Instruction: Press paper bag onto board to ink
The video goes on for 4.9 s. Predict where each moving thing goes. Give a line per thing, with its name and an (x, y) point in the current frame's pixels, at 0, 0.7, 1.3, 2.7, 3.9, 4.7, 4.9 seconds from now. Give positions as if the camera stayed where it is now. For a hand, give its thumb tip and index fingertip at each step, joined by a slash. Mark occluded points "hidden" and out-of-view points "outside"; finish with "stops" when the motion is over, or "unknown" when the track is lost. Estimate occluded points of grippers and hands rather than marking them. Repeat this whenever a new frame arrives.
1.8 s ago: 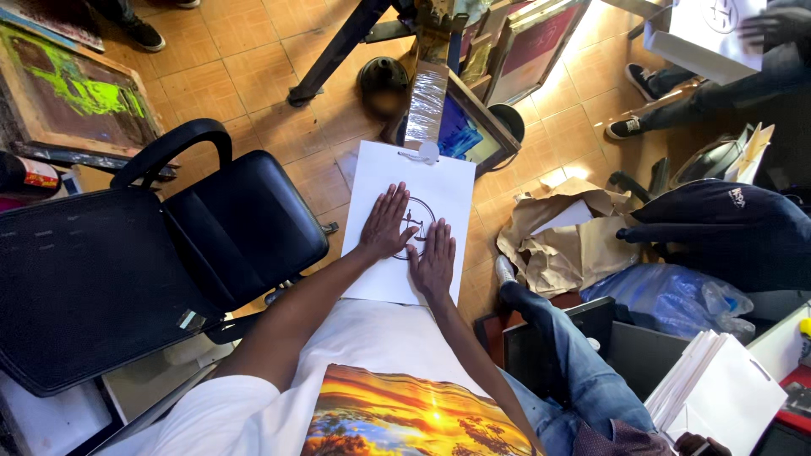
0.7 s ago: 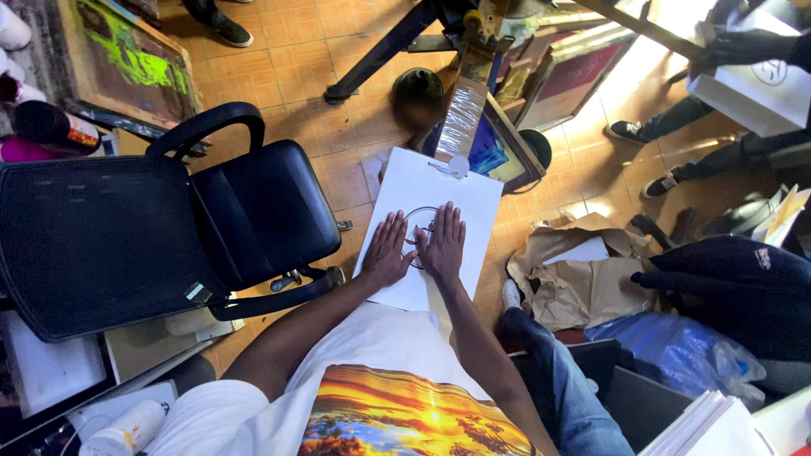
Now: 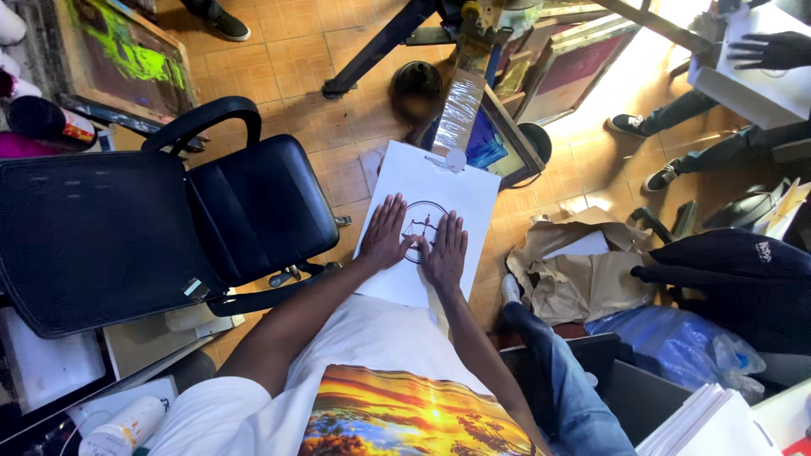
left hand: (419, 236)/(405, 204) (437, 228)/(426, 195) (425, 248)/(414, 218) (434, 242)/(426, 211) (438, 241)/(430, 209) (443, 244)/(435, 212) (439, 236)/(431, 205)
right hand: (420, 236)/(444, 215) (426, 247)/(450, 228) (421, 228)/(447, 206) (429, 232)/(454, 212) (427, 232)/(450, 212) (438, 227)/(462, 211) (438, 235)/(463, 218)

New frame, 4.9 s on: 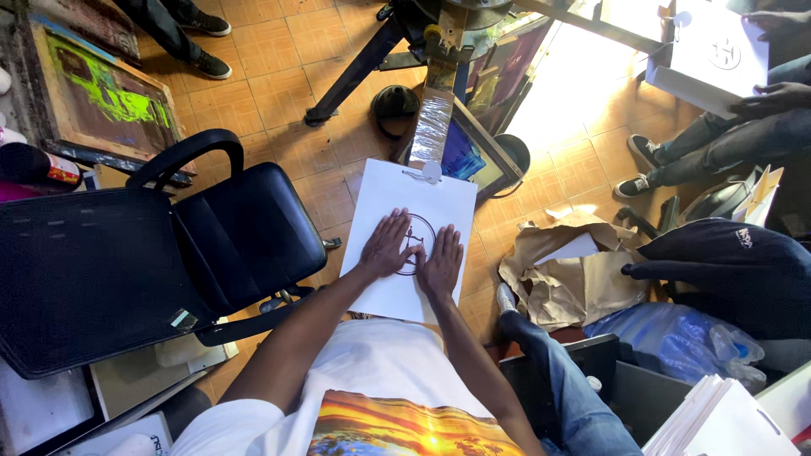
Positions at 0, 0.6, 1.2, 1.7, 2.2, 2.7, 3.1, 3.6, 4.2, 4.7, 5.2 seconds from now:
white paper bag with scales logo: (409, 242) (401, 241) (401, 240) (398, 241) (399, 239) (396, 238) (391, 236) stops
left hand: (420, 247)/(410, 218) (414, 269)/(405, 235) (410, 246)/(397, 220) (409, 256)/(398, 230) (408, 243)/(402, 215) (395, 243)/(392, 219) (376, 252)/(374, 230) (399, 240)/(390, 212) (393, 261)/(382, 231) (394, 254)/(382, 222) (401, 237)/(393, 209)
right hand: (419, 245)/(442, 227) (412, 235)/(427, 215) (404, 260)/(421, 239) (406, 242)/(424, 220) (395, 268)/(426, 246) (397, 257)/(423, 238) (371, 235)/(394, 211) (389, 263)/(409, 240) (391, 250)/(402, 224) (381, 248)/(396, 223) (395, 248)/(406, 226)

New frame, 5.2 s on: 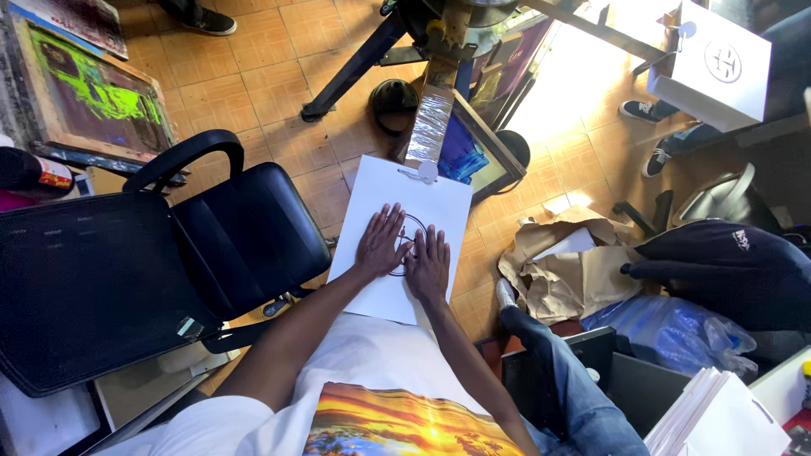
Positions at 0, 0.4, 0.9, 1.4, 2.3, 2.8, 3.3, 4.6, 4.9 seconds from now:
white paper bag with scales logo: (400, 242) (399, 242) (403, 239) (400, 237) (395, 236) (388, 236) (387, 237) stops
left hand: (414, 242)/(404, 213) (400, 271)/(395, 236) (409, 242)/(396, 212) (406, 243)/(397, 215) (409, 243)/(395, 213) (397, 241)/(386, 213) (398, 247)/(385, 215) (411, 242)/(399, 211) (397, 258)/(383, 228)
right hand: (407, 252)/(417, 230) (397, 234)/(401, 213) (400, 249)/(407, 224) (401, 230)/(411, 205) (396, 237)/(408, 212) (393, 240)/(405, 216) (391, 240)/(405, 216) (399, 265)/(413, 242) (392, 261)/(407, 236)

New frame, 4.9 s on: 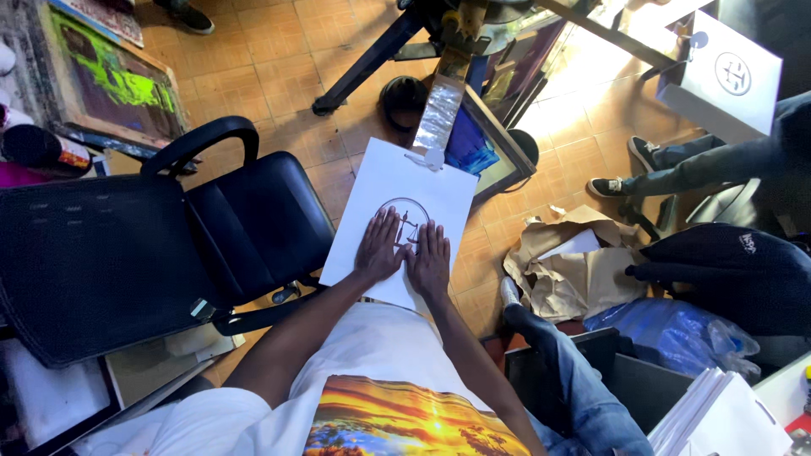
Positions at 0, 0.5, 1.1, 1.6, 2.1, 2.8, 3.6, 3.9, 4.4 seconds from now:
white paper bag with scales logo: (399, 224) (350, 211) (241, 120) (190, 37) hidden hidden hidden hidden hidden
white paper bag with scales logo: (725, 76) (725, 76) (725, 76) (725, 76) (517, 249) (422, 235) (417, 233) stops
rotating screen printing carousel: (482, 16) (477, 16) (466, 45) (481, 42) (493, 54) (498, 52) outside stops
left hand: (411, 246)/(398, 216) (376, 237)/(364, 206) (321, 163)/(288, 144) (426, 277)/(413, 256) (473, 276)/(475, 260) (442, 248)/(419, 223) (428, 229)/(412, 200) (430, 255)/(417, 225) (423, 233)/(413, 208)
right hand: (406, 248)/(422, 224) (372, 235)/(383, 210) (422, 269)/(436, 260) (459, 269)/(477, 255) (497, 258)/(524, 244) (446, 253)/(461, 231) (433, 244)/(453, 222) (433, 232)/(450, 213) (432, 232)/(449, 212)

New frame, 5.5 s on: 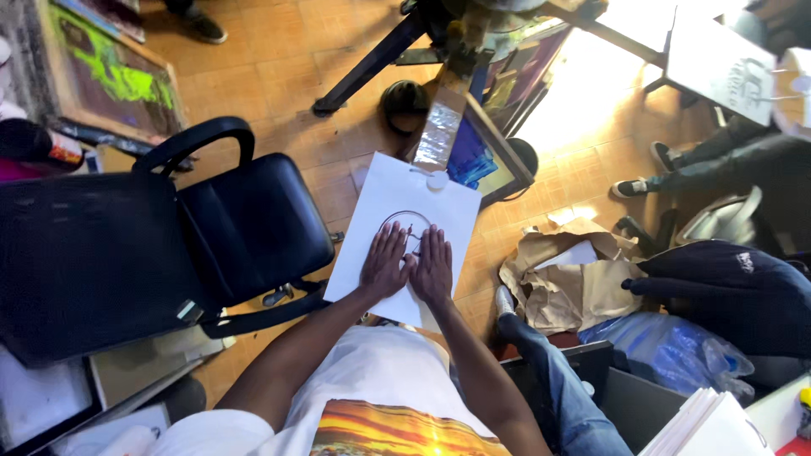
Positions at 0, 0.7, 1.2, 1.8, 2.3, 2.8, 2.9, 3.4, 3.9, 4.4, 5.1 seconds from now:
white paper bag with scales logo: (404, 241) (401, 241) (401, 240) (404, 239) (406, 240) (405, 241) (404, 242) (399, 242) (357, 228) (305, 195) (211, 103)
rotating screen printing carousel: (484, 16) (484, 16) (484, 16) (484, 16) (484, 16) (484, 16) (484, 16) (484, 16) (532, 10) (473, 72) hidden
left hand: (413, 258)/(405, 231) (415, 251)/(401, 223) (418, 247)/(401, 222) (423, 264)/(406, 231) (423, 237)/(408, 205) (414, 246)/(402, 218) (415, 248)/(401, 220) (416, 250)/(399, 217) (398, 247)/(383, 216) (387, 253)/(378, 230) (384, 311)/(381, 292)
right hand: (408, 256)/(425, 230) (409, 249)/(432, 227) (402, 251)/(420, 224) (422, 244)/(447, 223) (407, 253)/(420, 229) (404, 259)/(420, 230) (407, 256)/(421, 228) (409, 254)/(419, 228) (392, 251)/(397, 229) (383, 261)/(380, 241) (374, 318)/(374, 307)

